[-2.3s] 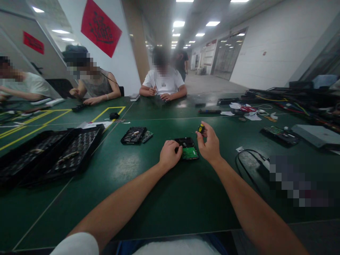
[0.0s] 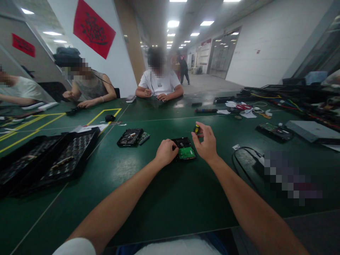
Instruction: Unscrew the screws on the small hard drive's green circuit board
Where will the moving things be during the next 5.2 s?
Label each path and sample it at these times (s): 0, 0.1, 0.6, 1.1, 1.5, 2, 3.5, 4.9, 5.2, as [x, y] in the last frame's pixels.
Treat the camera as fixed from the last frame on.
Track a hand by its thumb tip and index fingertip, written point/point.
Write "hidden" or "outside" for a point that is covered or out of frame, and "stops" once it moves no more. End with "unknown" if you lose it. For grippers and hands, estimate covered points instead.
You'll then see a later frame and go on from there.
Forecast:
left hand: [178, 147]/[177, 149] [177, 147]/[177, 149] [177, 147]/[177, 149] [177, 148]/[177, 149] [177, 147]/[177, 149] [176, 145]/[176, 146] [183, 154]/[183, 154] stops

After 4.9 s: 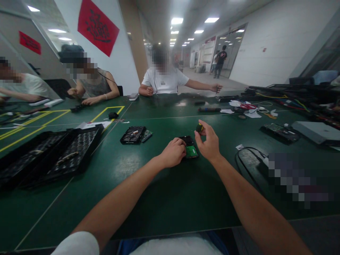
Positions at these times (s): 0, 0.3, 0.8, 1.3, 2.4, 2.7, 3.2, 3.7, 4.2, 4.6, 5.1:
left hand: [186, 153]/[186, 153] [186, 153]/[185, 153] [186, 153]/[185, 153] [186, 153]/[184, 152] [186, 153]/[185, 153] [188, 152]/[187, 152] [194, 159]/[192, 143] [192, 158]/[189, 144] stops

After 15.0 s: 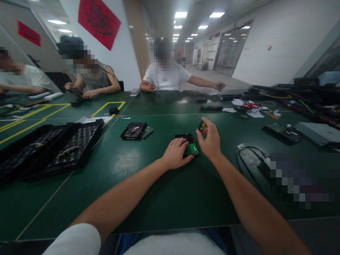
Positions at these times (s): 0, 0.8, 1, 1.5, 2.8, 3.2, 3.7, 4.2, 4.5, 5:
right hand: [199, 131]/[203, 118] [197, 132]/[203, 118] [197, 132]/[203, 117] [195, 132]/[203, 118] [202, 125]/[203, 120] [199, 127]/[203, 123] stops

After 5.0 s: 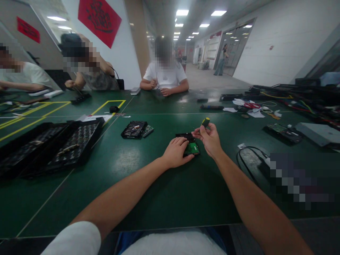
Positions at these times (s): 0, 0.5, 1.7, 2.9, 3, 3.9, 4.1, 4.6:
right hand: [202, 126]/[203, 124] [202, 125]/[201, 125] [197, 129]/[199, 126] [200, 127]/[199, 126] [200, 126]/[198, 125] [201, 126]/[202, 125] [200, 127]/[202, 125] [195, 129]/[197, 127]

